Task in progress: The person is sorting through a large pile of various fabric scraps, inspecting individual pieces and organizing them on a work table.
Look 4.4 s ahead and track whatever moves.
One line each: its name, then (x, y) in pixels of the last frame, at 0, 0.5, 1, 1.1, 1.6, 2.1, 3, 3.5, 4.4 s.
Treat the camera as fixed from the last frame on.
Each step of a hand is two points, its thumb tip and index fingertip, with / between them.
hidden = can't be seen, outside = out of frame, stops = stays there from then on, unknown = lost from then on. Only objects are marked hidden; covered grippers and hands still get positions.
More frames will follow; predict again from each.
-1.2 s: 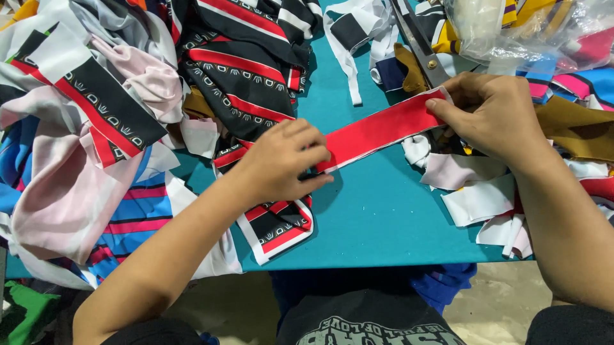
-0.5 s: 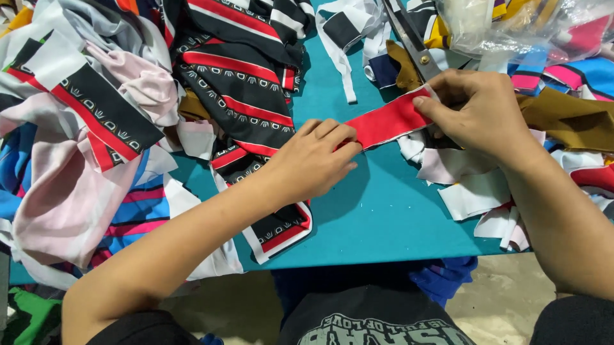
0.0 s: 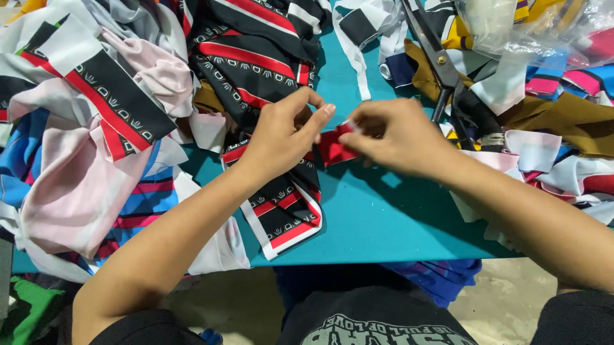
red fabric strip with white edges: (335, 147) (351, 139) (357, 134) (367, 129) (369, 128) (353, 132) (353, 143) (354, 151) (348, 148)
left hand: (328, 109)/(329, 115) (331, 138)/(341, 132) (339, 133)/(347, 125) (338, 129)/(346, 123) (350, 153)/(358, 153) (335, 131)/(343, 128) (344, 150)/(349, 136) (326, 140)/(352, 130) (341, 145)/(346, 135)
right hand: (347, 137)/(343, 132) (382, 119)/(387, 121) (380, 124)/(381, 121) (389, 119)/(391, 113) (384, 113)/(386, 102) (354, 148)/(350, 139) (361, 144)/(359, 133) (368, 163)/(361, 163) (358, 155)/(354, 142)

